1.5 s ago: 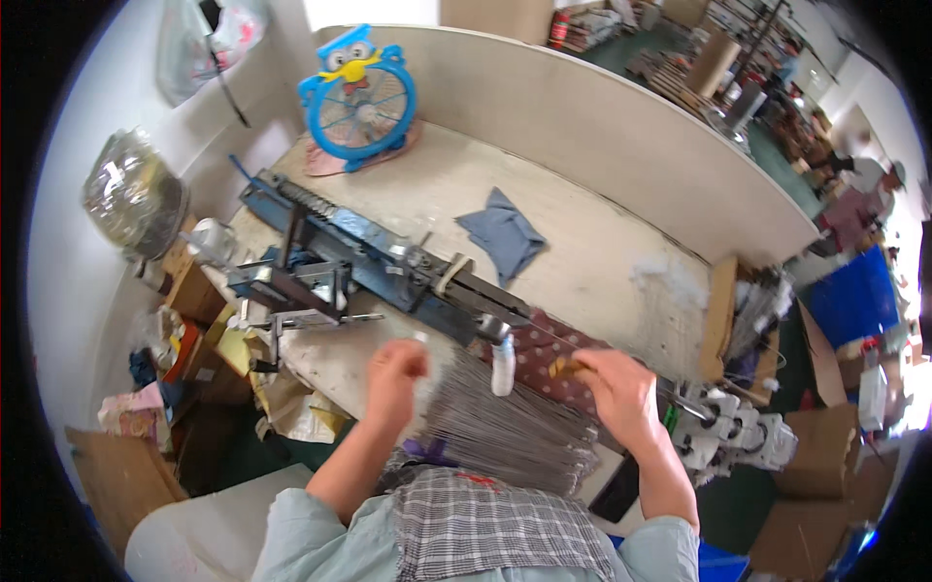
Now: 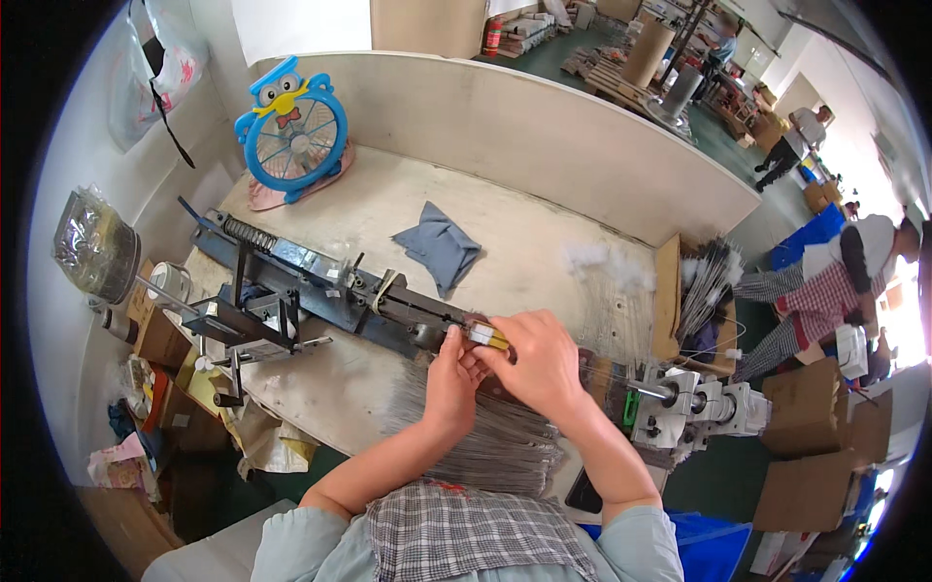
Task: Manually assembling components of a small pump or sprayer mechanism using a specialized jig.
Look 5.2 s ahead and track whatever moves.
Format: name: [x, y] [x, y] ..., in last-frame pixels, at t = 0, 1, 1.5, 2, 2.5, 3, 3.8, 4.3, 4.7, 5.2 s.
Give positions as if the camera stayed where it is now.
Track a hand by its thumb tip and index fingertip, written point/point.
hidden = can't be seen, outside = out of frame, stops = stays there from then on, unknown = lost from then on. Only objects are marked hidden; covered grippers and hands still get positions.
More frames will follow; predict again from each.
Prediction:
white wrapped lever handle: [452, 376] [452, 376] [452, 376] [452, 376] [452, 376] [452, 376] [452, 376] [404, 346] [394, 347] [394, 347]
thin folded metal wire: hidden hidden hidden hidden hidden hidden [497, 426] [501, 413] [588, 388] [582, 371]
left hand: [449, 328]/[485, 331] [470, 339]/[478, 333] [475, 340]/[478, 339] [484, 340]/[483, 333] [433, 334]/[480, 337] [285, 373]/[297, 359] [338, 357]/[366, 354] [395, 324]/[433, 349] [553, 407]/[555, 412] [584, 355]/[591, 342]
right hand: [491, 346]/[498, 322] [497, 351]/[494, 331] [500, 352]/[501, 334] [503, 349]/[504, 334] [526, 366]/[528, 354] [534, 444]/[537, 442] [542, 421]/[543, 420] [556, 434]/[555, 420] [681, 379]/[680, 363] [604, 374]/[603, 369]

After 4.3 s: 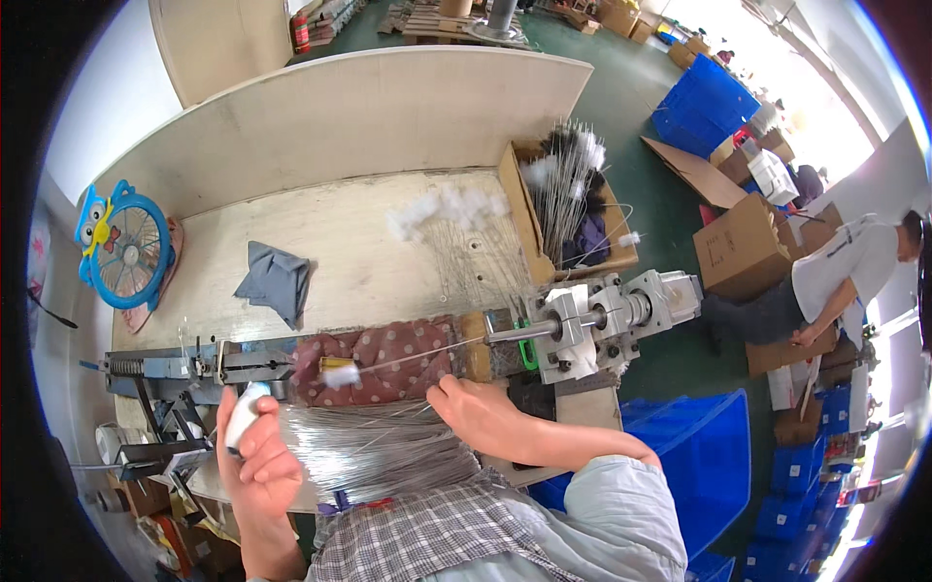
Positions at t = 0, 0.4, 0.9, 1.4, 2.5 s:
thin folded metal wire: [400, 413] [457, 358] [458, 334] [423, 343] [412, 342]
left hand: [237, 395]/[267, 406] [412, 406]/[423, 405] [446, 321]/[445, 304] [277, 422]/[296, 420] [307, 407]/[298, 406]
right hand: [459, 413]/[448, 400] [552, 309]/[541, 293] [466, 337]/[465, 330] [309, 367]/[312, 362] [347, 383]/[339, 370]

